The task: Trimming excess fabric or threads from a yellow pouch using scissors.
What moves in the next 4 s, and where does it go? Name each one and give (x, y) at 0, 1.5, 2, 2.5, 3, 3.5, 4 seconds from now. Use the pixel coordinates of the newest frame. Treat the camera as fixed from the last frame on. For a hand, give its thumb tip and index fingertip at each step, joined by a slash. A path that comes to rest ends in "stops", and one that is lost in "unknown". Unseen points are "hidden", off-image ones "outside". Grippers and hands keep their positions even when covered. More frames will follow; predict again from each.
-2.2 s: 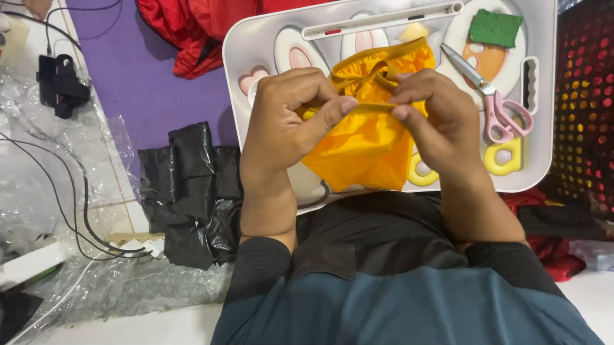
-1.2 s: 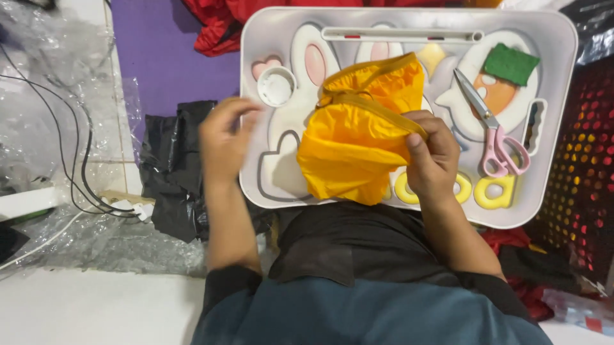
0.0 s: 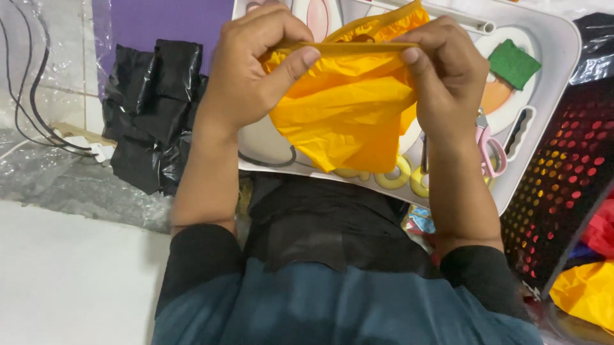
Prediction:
yellow fabric pouch: (345, 101) (371, 89) (373, 79) (362, 71) (356, 85) (349, 81) (356, 73)
left hand: (316, 48)/(307, 55) (390, 67)/(383, 66) (397, 24)/(382, 29) outside/(319, 11) (386, 60)/(374, 54) (358, 48)/(345, 54) (354, 11)/(346, 34)
right hand: (411, 46)/(401, 42) (439, 58)/(441, 48) (479, 41)/(464, 53) (520, 26)/(507, 49) (390, 70)/(403, 41) (401, 58)/(401, 54) (444, 44)/(434, 57)

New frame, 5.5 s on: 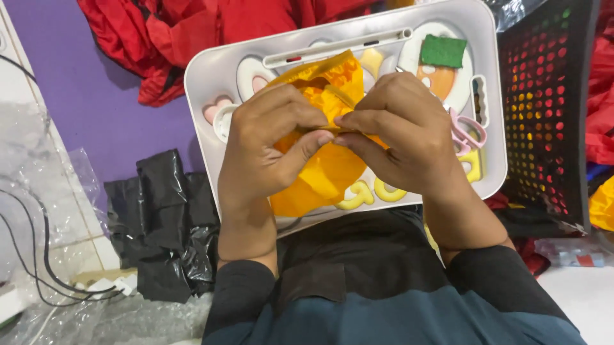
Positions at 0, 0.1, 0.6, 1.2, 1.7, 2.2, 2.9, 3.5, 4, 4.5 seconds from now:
yellow fabric pouch: (321, 144) (321, 148) (322, 137) (317, 138) (318, 135) (319, 147) (335, 141) (329, 153) (347, 153) (345, 155)
left hand: (334, 130)/(325, 131) (331, 134)/(317, 127) (292, 106)/(290, 108) (311, 110)/(297, 115) (284, 99)/(285, 113) (342, 112)/(335, 120) (307, 102)/(298, 115) (335, 109)/(332, 119) (333, 117)/(333, 97) (345, 121)/(337, 130)
right hand: (333, 133)/(344, 121) (345, 121)/(354, 115) (410, 93)/(402, 97) (399, 88)/(398, 88) (422, 81)/(423, 87) (342, 115)/(347, 111) (432, 83)/(430, 92) (391, 104)/(385, 83) (392, 86)/(394, 86) (383, 93)/(390, 92)

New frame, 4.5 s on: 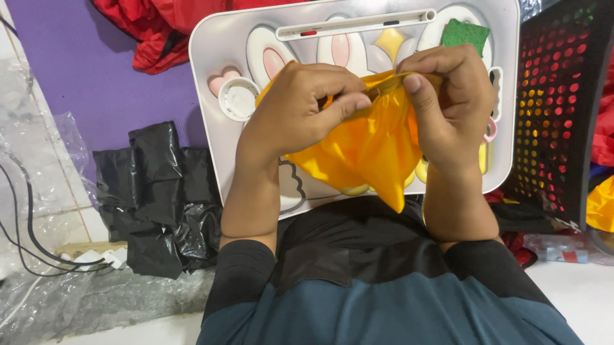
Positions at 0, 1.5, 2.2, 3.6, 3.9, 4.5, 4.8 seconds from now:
yellow fabric pouch: (365, 136) (356, 130) (371, 129) (357, 127) (363, 114) (359, 107) (365, 111)
black thread snips: hidden hidden hidden hidden hidden (416, 135) (450, 114)
left hand: (369, 99)/(358, 109) (356, 96)/(362, 89) (379, 99)/(369, 98) (377, 92)/(367, 78) (369, 87)/(350, 80) (362, 76)/(350, 64) (373, 85)/(369, 71)
right hand: (413, 72)/(419, 72) (387, 108)/(409, 78) (396, 97)/(402, 89) (383, 111)/(386, 94) (396, 125)/(393, 110) (415, 146)/(427, 128) (447, 123)/(456, 105)

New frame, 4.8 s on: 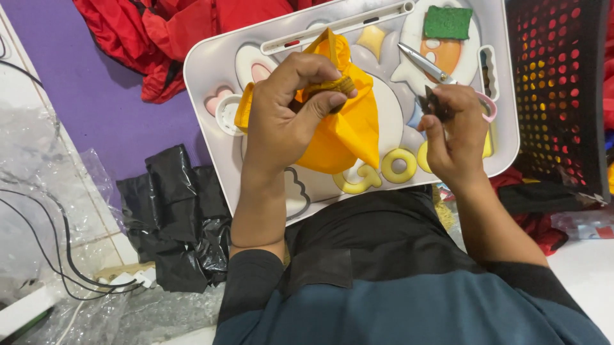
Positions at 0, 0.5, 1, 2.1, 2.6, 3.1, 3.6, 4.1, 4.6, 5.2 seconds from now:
yellow fabric pouch: (338, 115) (342, 140) (341, 144) (340, 145) (343, 146) (345, 145) (347, 136) stops
black thread snips: (434, 104) (381, 106) (377, 111) (395, 110) (392, 111) (394, 107) (403, 100) (411, 101) (387, 108) (396, 111)
left hand: (341, 90)/(335, 78) (346, 111)/(346, 101) (348, 115)/(350, 105) (350, 119)/(352, 109) (351, 118)/(354, 108) (356, 116)/(357, 109) (355, 115)/(358, 105) (359, 111)/(362, 103) stops
right hand: (432, 114)/(438, 94) (380, 121)/(380, 91) (377, 125)/(377, 98) (389, 125)/(395, 96) (388, 125)/(394, 100) (392, 121)/(399, 94) (405, 114)/(412, 95) (411, 115)/(419, 93) (385, 126)/(390, 94) (394, 123)/(397, 98)

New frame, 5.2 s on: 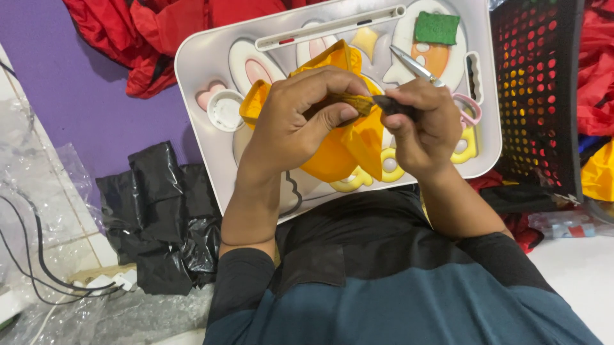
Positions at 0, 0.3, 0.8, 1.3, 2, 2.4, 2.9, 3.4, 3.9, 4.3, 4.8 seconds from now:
yellow fabric pouch: (345, 129) (347, 127) (343, 119) (341, 116) (341, 116) (344, 115) (346, 111) (347, 128) (347, 127) (351, 132) (352, 121)
black thread snips: (393, 106) (405, 98) (401, 90) (386, 96) (378, 96) (382, 97) (406, 86) (406, 110) (415, 106) (407, 100) (413, 91)
left hand: (356, 104)/(363, 97) (356, 96)/(361, 90) (356, 92)/(344, 82) (355, 89)/(342, 85) (351, 87)/(344, 92) (357, 90)/(345, 85) (355, 87)/(347, 70) (363, 95)/(362, 71) (350, 92)/(349, 85) (359, 106)/(353, 100) (346, 93)/(335, 88)
right hand: (391, 118)/(394, 94) (407, 108)/(411, 92) (400, 106)/(402, 81) (378, 111)/(387, 81) (370, 109)/(381, 85) (376, 109)/(385, 83) (404, 101)/(410, 81) (375, 94)/(390, 83) (386, 95)/(394, 85) (380, 92)/(381, 84) (407, 105)/(405, 75)

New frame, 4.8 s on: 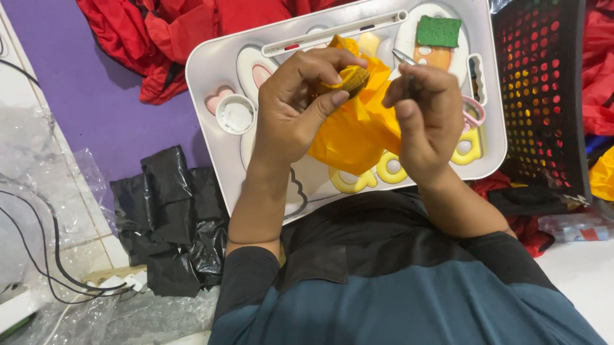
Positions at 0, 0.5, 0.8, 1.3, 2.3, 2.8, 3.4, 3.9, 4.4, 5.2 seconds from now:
yellow fabric pouch: (353, 117) (345, 110) (349, 116) (346, 130) (339, 134) (346, 131) (355, 158) (354, 140) (355, 131) (349, 129)
black thread snips: (413, 88) (381, 94) (388, 92) (405, 89) (394, 99) (413, 108) (407, 78) (425, 59) (410, 45) (390, 81)
left hand: (347, 91)/(336, 85) (343, 92)/(336, 88) (344, 95)/(339, 89) (357, 98)/(349, 85) (359, 99)/(347, 86) (362, 96)/(351, 88) (352, 113)/(341, 123) (355, 89)/(351, 90) (352, 90)/(356, 88) (331, 83)/(344, 85)
right hand: (407, 102)/(404, 72) (373, 111)/(381, 77) (381, 107)/(389, 78) (401, 103)/(407, 70) (386, 116)/(395, 83) (383, 122)/(403, 100) (379, 102)/(368, 101) (387, 80)/(378, 65) (371, 69)/(367, 59) (385, 97)/(383, 66)

